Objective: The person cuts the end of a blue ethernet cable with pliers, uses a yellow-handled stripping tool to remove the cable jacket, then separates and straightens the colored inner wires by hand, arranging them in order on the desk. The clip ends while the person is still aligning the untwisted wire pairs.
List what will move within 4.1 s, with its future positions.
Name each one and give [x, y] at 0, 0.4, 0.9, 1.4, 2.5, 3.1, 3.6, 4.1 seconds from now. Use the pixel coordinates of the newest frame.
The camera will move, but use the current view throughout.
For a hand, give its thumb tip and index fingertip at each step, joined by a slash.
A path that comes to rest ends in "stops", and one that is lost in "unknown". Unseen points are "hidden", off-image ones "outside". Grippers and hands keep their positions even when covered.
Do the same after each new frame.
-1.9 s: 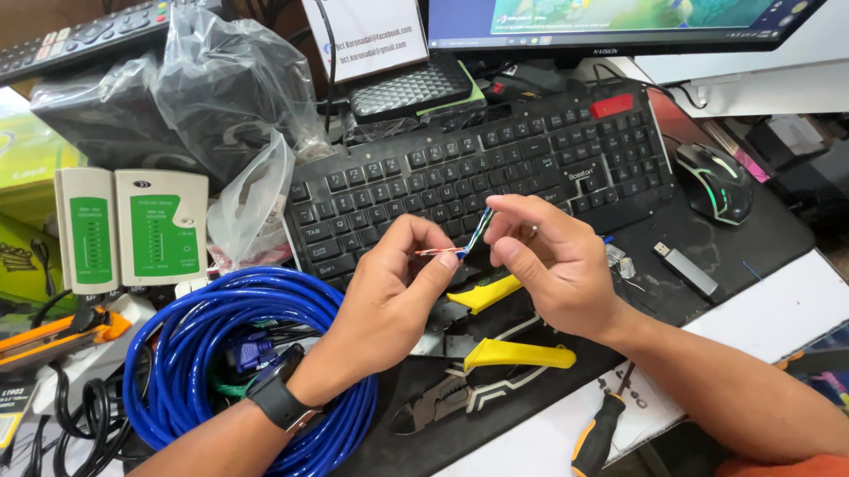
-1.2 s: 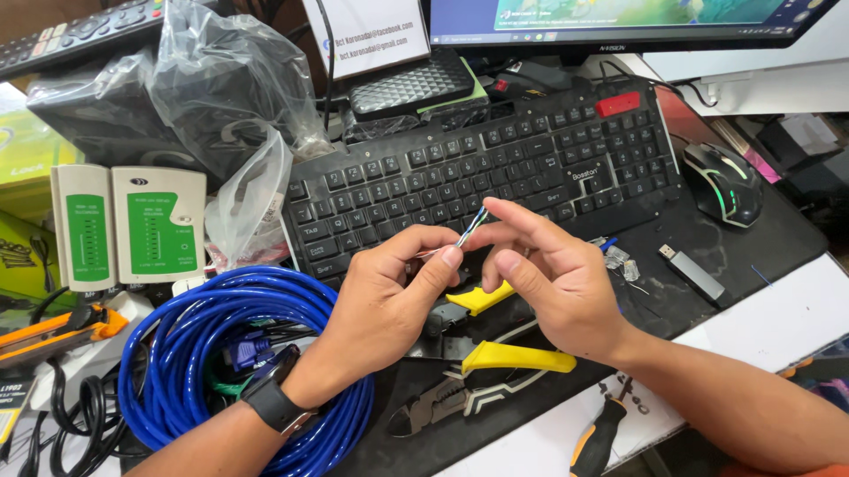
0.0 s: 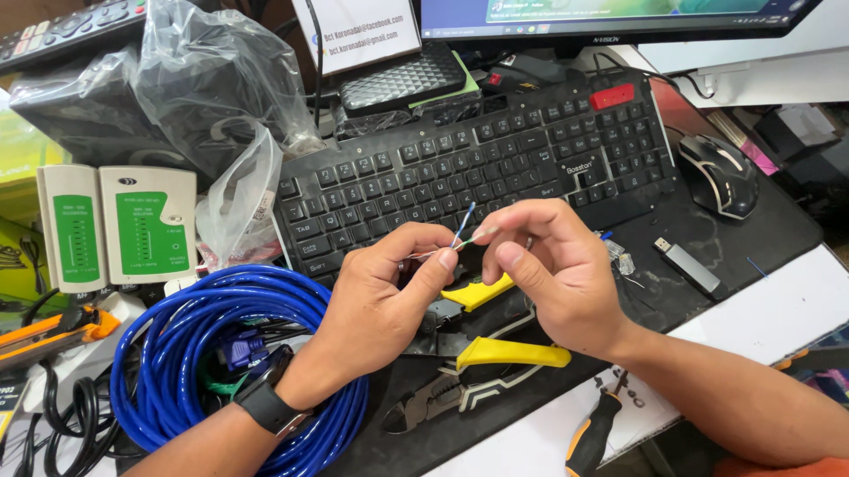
blue ethernet cable with stripped end: [454, 246] [450, 247] [458, 257] [461, 259] [459, 256] [463, 261] [463, 261] [457, 257]
right hand: [507, 253]/[500, 228] [508, 264]/[483, 253] [515, 270]/[492, 271] [514, 275]/[493, 274] [520, 231]/[488, 241] [524, 247]/[495, 259] [519, 249]/[492, 263] [522, 254]/[486, 259]

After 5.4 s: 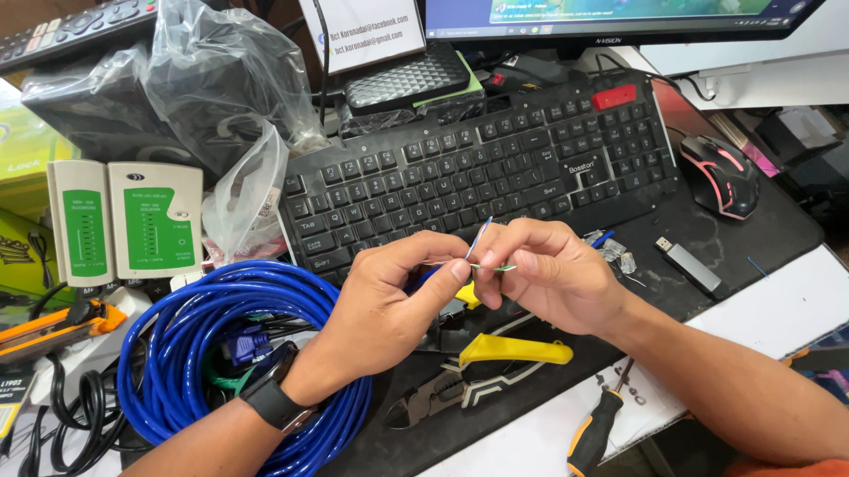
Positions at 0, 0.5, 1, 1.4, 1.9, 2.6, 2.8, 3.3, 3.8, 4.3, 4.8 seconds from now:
right hand: [527, 259]/[495, 266] [523, 260]/[495, 269] [521, 267]/[502, 273] [515, 268]/[494, 271] [495, 287]/[476, 277] [505, 253]/[487, 253] [509, 256]/[491, 255] [518, 269]/[492, 274] [493, 281]/[486, 265] [503, 272]/[488, 268] [507, 274]/[489, 276]

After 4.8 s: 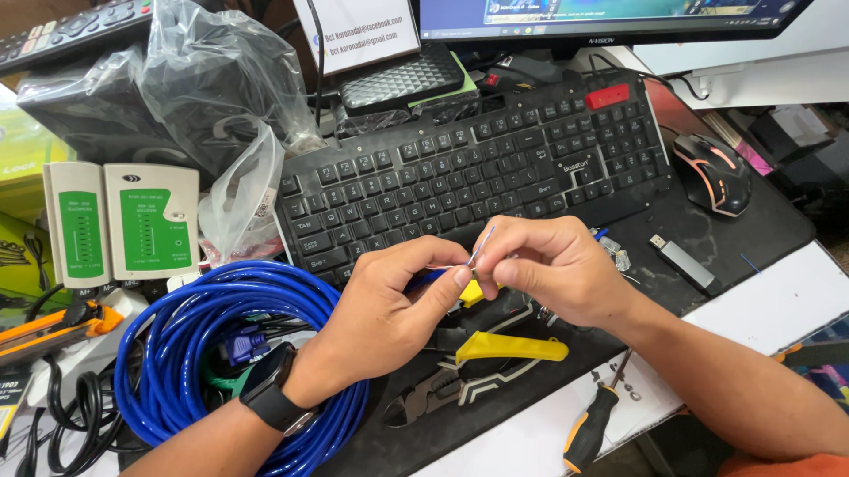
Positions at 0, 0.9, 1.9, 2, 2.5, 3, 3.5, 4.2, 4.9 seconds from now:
blue ethernet cable with stripped end: [470, 266] [466, 262] [458, 255] [453, 250] [445, 243] [466, 256] [472, 266] [438, 234] [474, 276]
left hand: [464, 276]/[466, 264] [458, 267]/[468, 255] [450, 252]/[450, 262] [441, 246]/[444, 257] [429, 238]/[438, 250] [458, 262]/[456, 258] [468, 269]/[458, 265] [432, 234]/[424, 241] [464, 277]/[463, 279]
right hand: [502, 272]/[483, 274] [488, 266]/[476, 262] [478, 273]/[478, 271] [477, 273]/[478, 273] [473, 291]/[480, 283] [483, 257]/[472, 251] [476, 279]/[491, 281] [483, 314]/[497, 316] [530, 233]/[502, 249]

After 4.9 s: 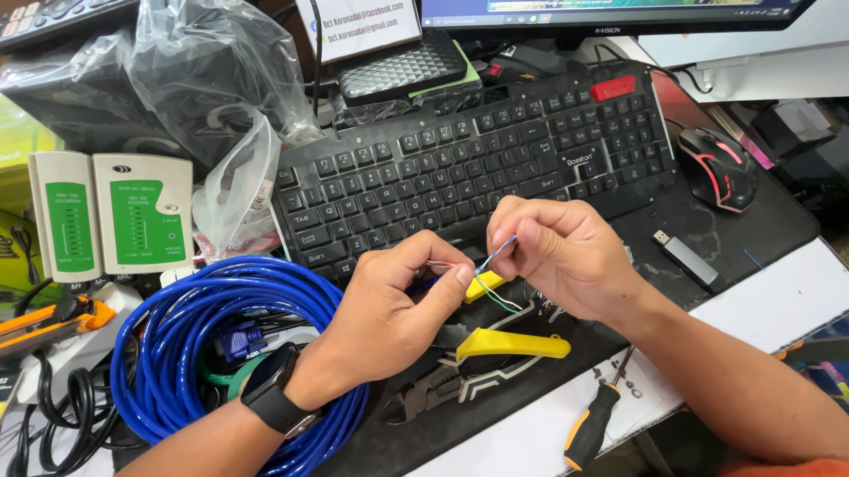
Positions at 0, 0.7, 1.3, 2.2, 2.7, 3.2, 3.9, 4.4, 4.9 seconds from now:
blue ethernet cable with stripped end: [475, 272] [477, 278] [480, 279] [469, 258] [476, 272] [470, 263] [471, 266] [465, 262] [461, 260]
left hand: [465, 273]/[464, 274] [469, 280]/[468, 278] [472, 282]/[471, 279] [463, 262]/[461, 257] [466, 276]/[467, 270] [464, 268]/[462, 261] [457, 264]/[467, 272] [453, 256]/[466, 266] [448, 254]/[460, 266]
right hand: [533, 228]/[504, 244] [533, 247]/[508, 259] [537, 247]/[512, 251] [520, 238]/[503, 238] [531, 249]/[513, 267] [531, 237]/[499, 246] [502, 268]/[495, 266] [488, 280]/[485, 271] [492, 257]/[483, 245]

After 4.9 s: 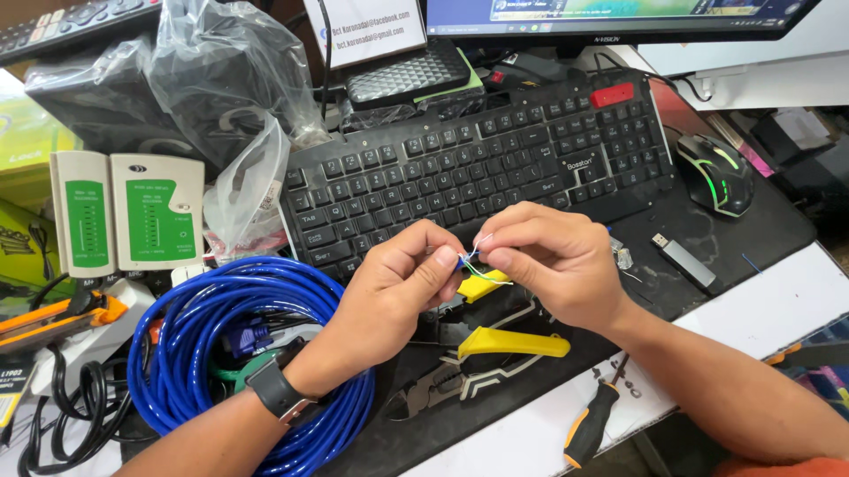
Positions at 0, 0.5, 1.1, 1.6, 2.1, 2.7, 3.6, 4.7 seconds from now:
blue ethernet cable with stripped end: [463, 260] [473, 272] [455, 260] [471, 273] [481, 290] [466, 264] [476, 282] [482, 281]
left hand: [451, 254]/[462, 266] [462, 264]/[470, 277] [439, 252]/[453, 259] [461, 270]/[465, 272] [467, 287]/[474, 288] [452, 266]/[453, 256] [458, 279]/[461, 287] [475, 316]/[473, 303]
right hand: [493, 257]/[485, 246] [491, 282]/[491, 269] [493, 300]/[501, 286] [503, 282]/[493, 246] [498, 267]/[509, 254] [477, 288]/[435, 256] [466, 299]/[451, 306] [466, 299]/[452, 308]

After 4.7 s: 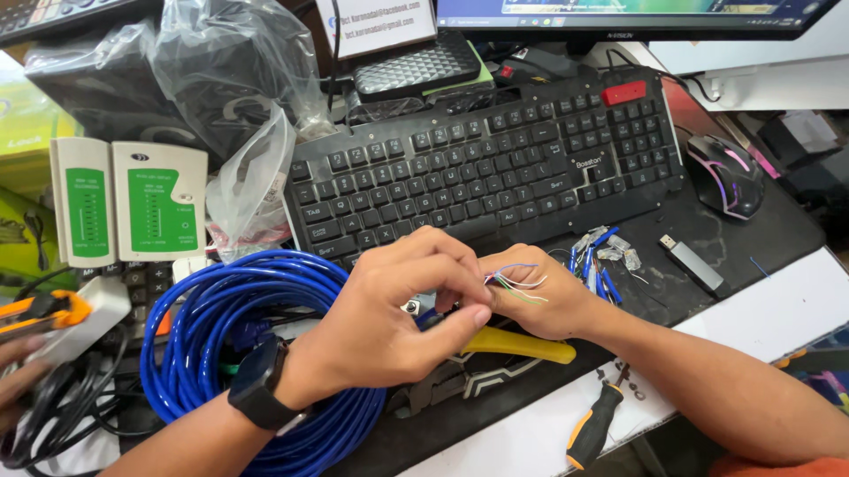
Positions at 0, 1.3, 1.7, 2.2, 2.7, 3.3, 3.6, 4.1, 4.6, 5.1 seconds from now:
left hand: [481, 314]/[479, 301] [463, 268]/[454, 267] [470, 289]/[462, 284] [472, 289]/[468, 274] [479, 313]/[474, 296] [456, 261]/[441, 265] [458, 263]/[447, 257] [458, 269]/[454, 256] [458, 273]/[452, 266] [452, 292]/[460, 270]
right hand: [471, 296]/[456, 305] [465, 307]/[467, 316] [466, 304]/[462, 313] [466, 297]/[456, 307] [470, 299]/[465, 306] [469, 302]/[456, 308] [468, 295]/[466, 309] stops

